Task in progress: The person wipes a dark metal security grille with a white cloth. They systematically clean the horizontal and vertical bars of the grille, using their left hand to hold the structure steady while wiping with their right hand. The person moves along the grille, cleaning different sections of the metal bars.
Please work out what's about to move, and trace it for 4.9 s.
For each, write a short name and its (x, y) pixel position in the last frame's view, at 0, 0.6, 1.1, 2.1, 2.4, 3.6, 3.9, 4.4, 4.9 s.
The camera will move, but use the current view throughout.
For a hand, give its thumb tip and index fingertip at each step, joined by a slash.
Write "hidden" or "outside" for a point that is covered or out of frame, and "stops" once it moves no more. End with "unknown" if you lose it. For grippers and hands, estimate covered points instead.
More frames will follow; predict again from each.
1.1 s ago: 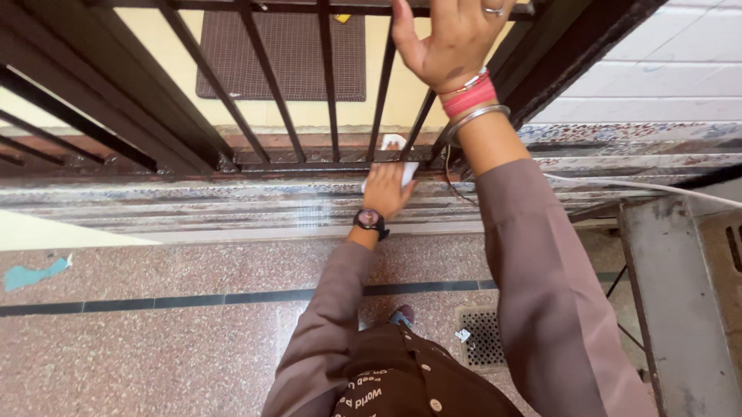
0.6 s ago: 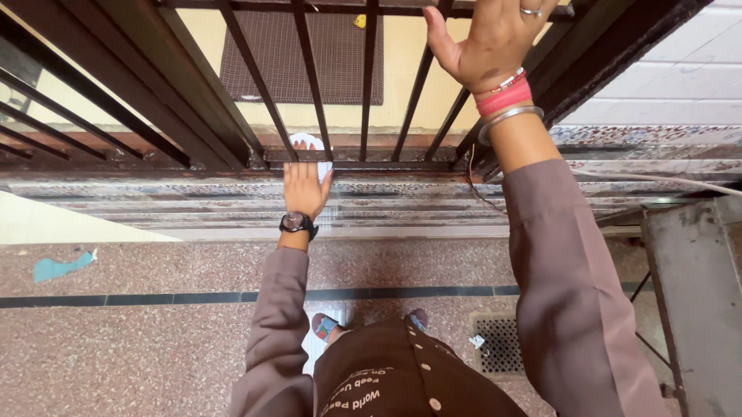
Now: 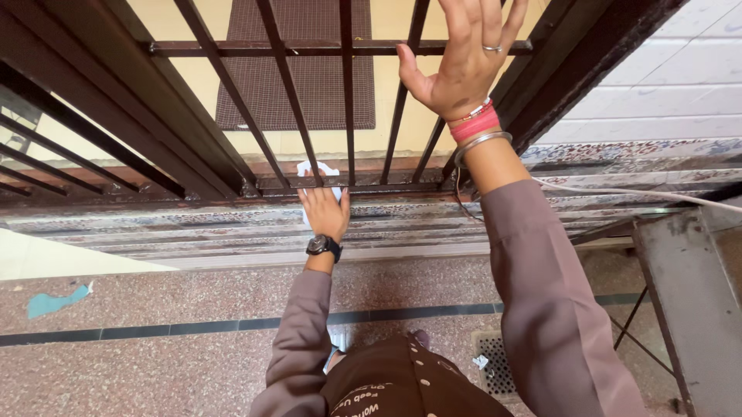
white cloth: (320, 181) (400, 187) (351, 179) (293, 171) (339, 180) (333, 174) (288, 173) (312, 171) (342, 180)
left hand: (346, 189)/(318, 170) (426, 195)/(406, 172) (367, 197)/(351, 176) (317, 184)/(294, 165) (367, 187)/(342, 173) (346, 189)/(331, 168) (303, 188)/(286, 166) (332, 187)/(317, 171) (348, 199)/(345, 187)

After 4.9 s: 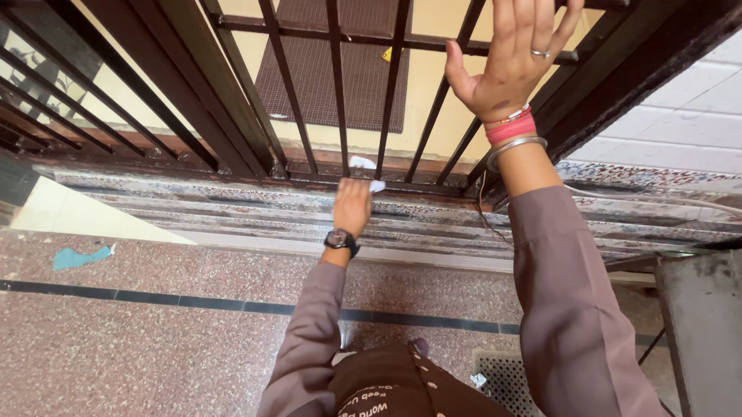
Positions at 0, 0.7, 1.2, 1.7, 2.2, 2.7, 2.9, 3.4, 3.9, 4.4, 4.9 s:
white cloth: (365, 173) (290, 158) (317, 159) (304, 77) (323, 165) (320, 163) (313, 131) (297, 118) (360, 204) (358, 92) (340, 119)
left hand: (368, 192)/(367, 180) (287, 164)/(278, 149) (296, 152)/(307, 138) (294, 64)/(286, 45) (318, 154)/(310, 146) (327, 157)/(310, 145) (324, 128)/(293, 108) (292, 119)/(277, 88) (375, 207)/(357, 165) (313, 59)/(271, 24) (299, 27)/(307, 24)
right hand: (460, 46)/outside (462, 49)/outside (462, 48)/outside (466, 49)/outside (463, 43)/outside (467, 45)/outside (468, 47)/outside (464, 57)/outside (373, 210)/(370, 182) (366, 114)/(360, 83) (332, 139)/(352, 107)

